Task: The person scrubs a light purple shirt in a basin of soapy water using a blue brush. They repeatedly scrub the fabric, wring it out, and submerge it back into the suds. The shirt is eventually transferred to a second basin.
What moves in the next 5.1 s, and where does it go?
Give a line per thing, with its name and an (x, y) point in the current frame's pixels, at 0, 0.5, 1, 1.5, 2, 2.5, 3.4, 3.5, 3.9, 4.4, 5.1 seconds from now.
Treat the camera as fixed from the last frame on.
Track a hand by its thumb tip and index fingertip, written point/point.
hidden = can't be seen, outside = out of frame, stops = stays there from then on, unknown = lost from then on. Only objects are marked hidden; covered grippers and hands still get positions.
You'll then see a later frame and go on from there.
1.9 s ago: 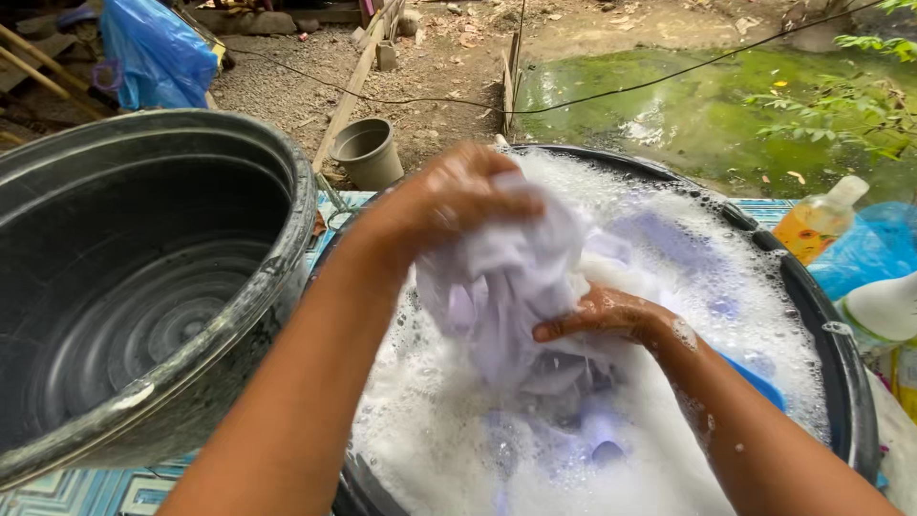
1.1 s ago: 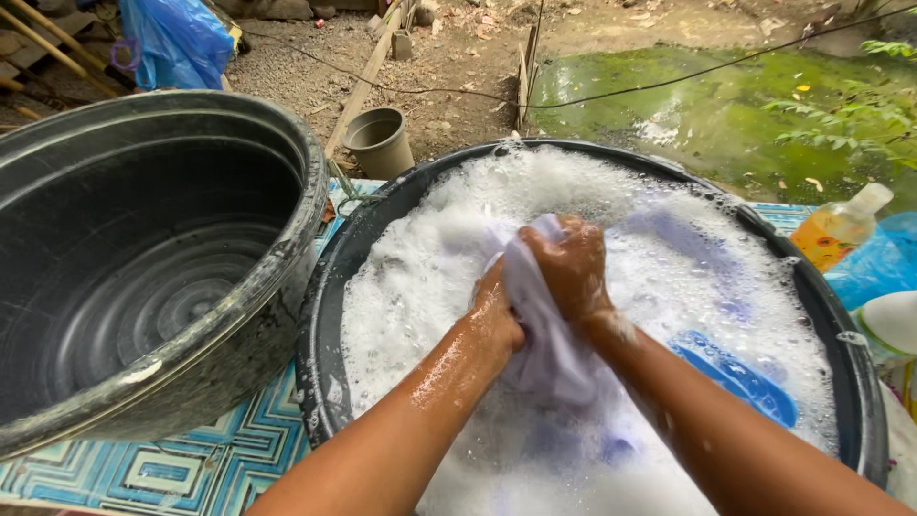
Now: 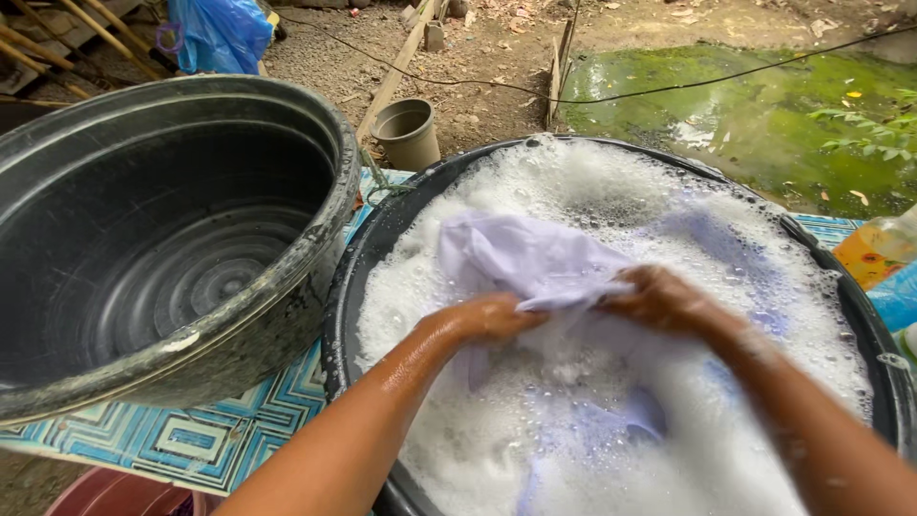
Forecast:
light purple shirt: (537, 269) (568, 281) (566, 268) (551, 274) (577, 292) (589, 296) (568, 322) (559, 330) (569, 323) stops
left hand: (557, 337)/(530, 329) (492, 234)/(478, 211) (587, 302)/(577, 262) (571, 162)/(574, 168) (476, 339)/(502, 278) (527, 298)/(497, 258) (521, 308)/(503, 297) (544, 287)/(520, 291) (521, 264)/(535, 263) (563, 251)/(546, 229) (546, 272)/(534, 262)
right hand: (600, 312)/(601, 314) (690, 188)/(696, 196) (602, 234)/(602, 232) (628, 240)/(610, 248) (627, 248)/(632, 210) (595, 184)/(578, 213) (566, 278)/(570, 275) (562, 271)/(559, 273) (593, 249)/(579, 252) (564, 259)/(568, 282) (573, 276)/(567, 281)

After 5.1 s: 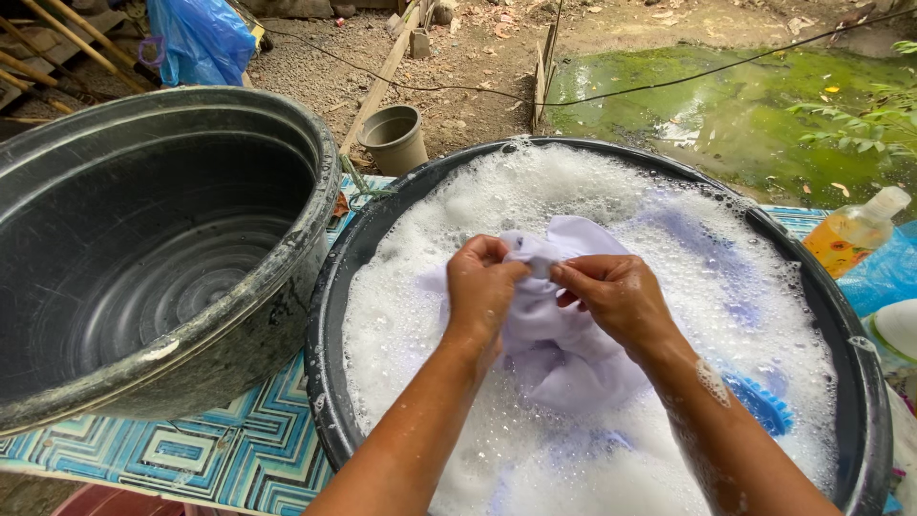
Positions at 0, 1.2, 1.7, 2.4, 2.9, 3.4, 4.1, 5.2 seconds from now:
left hand: (530, 268)/(517, 259) (522, 234)/(534, 232) (519, 244)/(520, 240) (553, 266)/(564, 269) (577, 253)/(577, 252) (539, 223)/(552, 241) (527, 219)/(545, 229) (569, 265)/(562, 243)
right hand: (557, 272)/(552, 278) (557, 263)/(562, 266) (563, 247)/(550, 258) (584, 239)/(567, 243) (595, 224)/(589, 236) (589, 232)/(575, 233) (556, 264)/(561, 269) (583, 238)/(573, 243)

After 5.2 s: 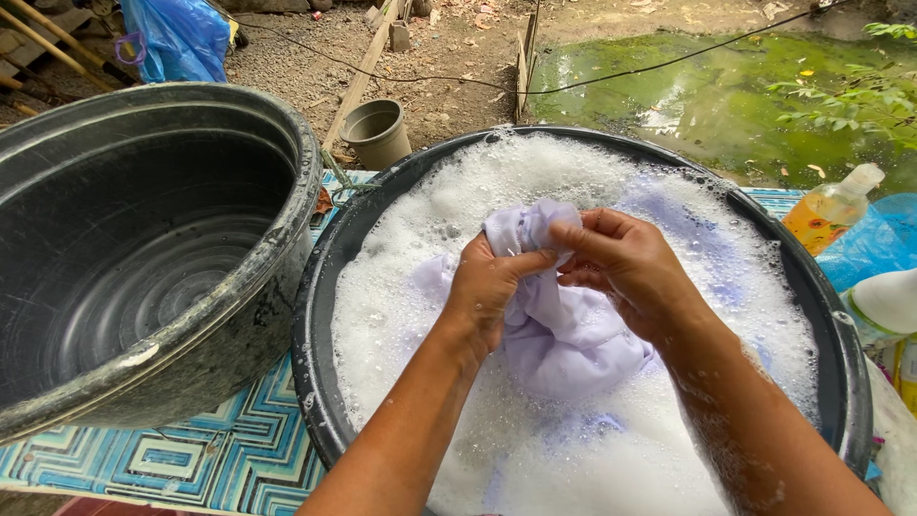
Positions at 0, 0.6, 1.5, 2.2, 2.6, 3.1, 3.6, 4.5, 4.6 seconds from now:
light purple shirt: (552, 308) (555, 312) (531, 293) (546, 301) (549, 312) (563, 305) (563, 315) (557, 225) (553, 217)
left hand: (554, 252)/(547, 231) (561, 259)/(541, 233) (530, 341)/(516, 318) (515, 228)/(530, 220) (553, 235)/(566, 243) (541, 231)/(560, 222) (515, 181)/(504, 162) (498, 63)/(503, 64) (490, 60)/(486, 58)
right hand: (568, 225)/(558, 231) (562, 244)/(561, 243) (539, 299)/(537, 278) (560, 219)/(539, 208) (568, 210)/(550, 232) (570, 191)/(550, 219) (562, 240)/(543, 255) (640, 198)/(636, 183) (702, 155)/(677, 147)

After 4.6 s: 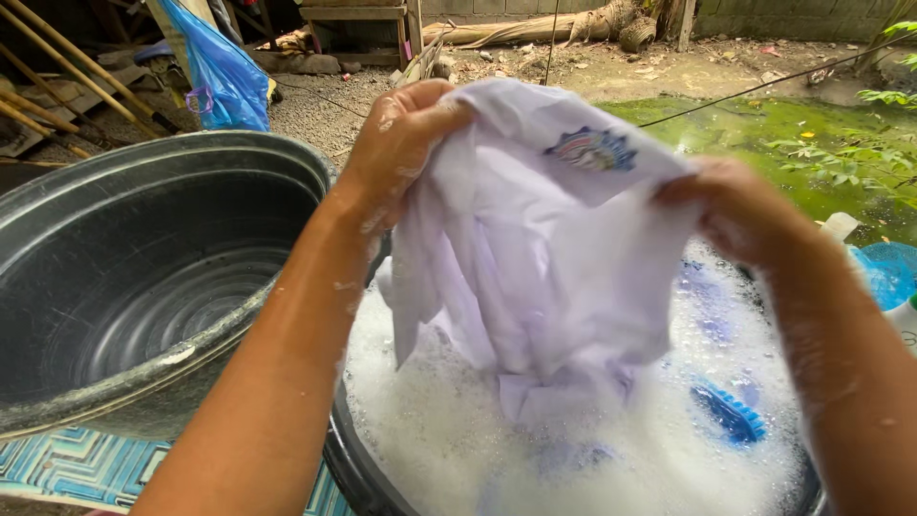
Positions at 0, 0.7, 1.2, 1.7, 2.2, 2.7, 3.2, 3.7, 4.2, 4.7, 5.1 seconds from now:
light purple shirt: (533, 244) (525, 333) (522, 334) (484, 261) (526, 300) (513, 306) (525, 312) (517, 274) (496, 286) (547, 320) (514, 344)
left hand: (476, 118)/(477, 116) (453, 257)/(439, 277) (486, 351)/(461, 336) (418, 132)/(437, 132) (498, 198)/(505, 191) (503, 316)/(484, 289) (488, 351)/(477, 316) (560, 207)/(574, 178) (476, 194)/(477, 161) (574, 302)/(573, 261) (492, 403)/(482, 379)
right hand: (660, 197)/(643, 191) (565, 277)/(576, 250) (534, 352)/(556, 305) (561, 314)/(565, 288) (493, 262)/(503, 246) (583, 248)/(591, 240) (501, 342)/(492, 322) (549, 172)/(533, 153) (552, 321)/(556, 319) (568, 235)/(566, 232) (507, 381)/(523, 346)

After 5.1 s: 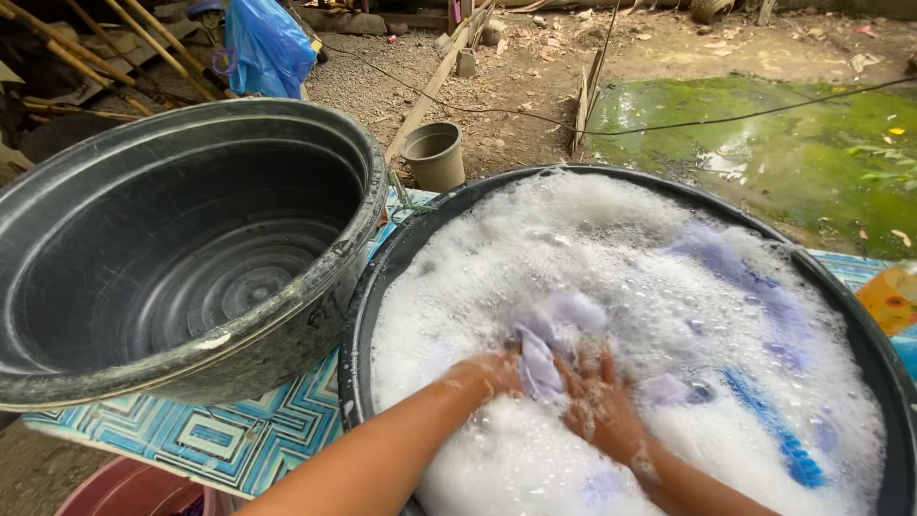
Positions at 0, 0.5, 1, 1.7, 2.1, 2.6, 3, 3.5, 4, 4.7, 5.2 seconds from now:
light purple shirt: (547, 344) (577, 322) (643, 196) (563, 309) (574, 349) (584, 244) (587, 309) (560, 310) (565, 317) (582, 310) (554, 305)
left hand: (521, 403)/(510, 376) (533, 320)/(516, 302) (545, 113)/(519, 65) (508, 402)/(493, 392) (565, 229)/(536, 232) (451, 68)/(428, 61) (458, 279)/(437, 246) (417, 347)/(424, 319) (415, 338)/(429, 298) (432, 308)/(440, 290) (535, 345)/(535, 327)
right hand: (539, 384)/(557, 347) (663, 218)/(661, 208) outside (556, 376)/(563, 335) (575, 290)/(565, 257) (756, 195)/(759, 175) (844, 305)/(808, 282) (683, 338)/(677, 326) (685, 306)/(681, 281) (709, 289)/(711, 276) (558, 334)/(574, 329)

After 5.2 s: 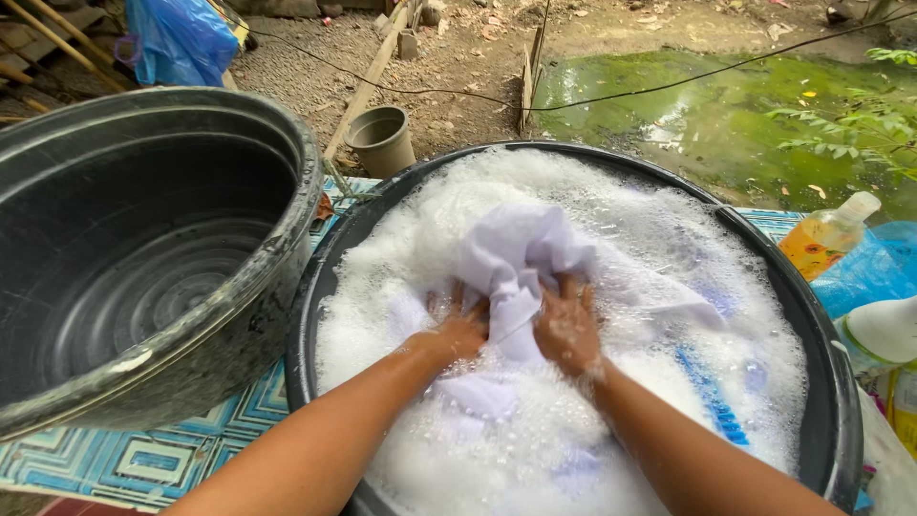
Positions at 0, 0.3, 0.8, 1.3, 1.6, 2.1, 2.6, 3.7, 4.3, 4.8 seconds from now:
light purple shirt: (516, 287) (518, 289) (524, 305) (520, 286) (511, 291) (484, 263) (525, 135) (588, 210) (610, 223) (547, 293)
left hand: (499, 327)/(498, 310) (488, 361)/(489, 348) (492, 293)/(496, 270) (482, 347)/(486, 323) (473, 387)/(478, 364) (486, 272)/(486, 233) (491, 202)/(484, 163) (556, 225)/(542, 212) (528, 192)/(569, 202) (503, 262)/(523, 276)
right hand: (521, 315)/(537, 309) (526, 317)/(539, 313) (586, 175)/(571, 194) (504, 347)/(514, 273) (498, 379)/(509, 320) (451, 267)/(474, 208) (570, 212)/(586, 174) (569, 222)/(599, 183) (588, 252)/(603, 224) (639, 359)/(667, 312)

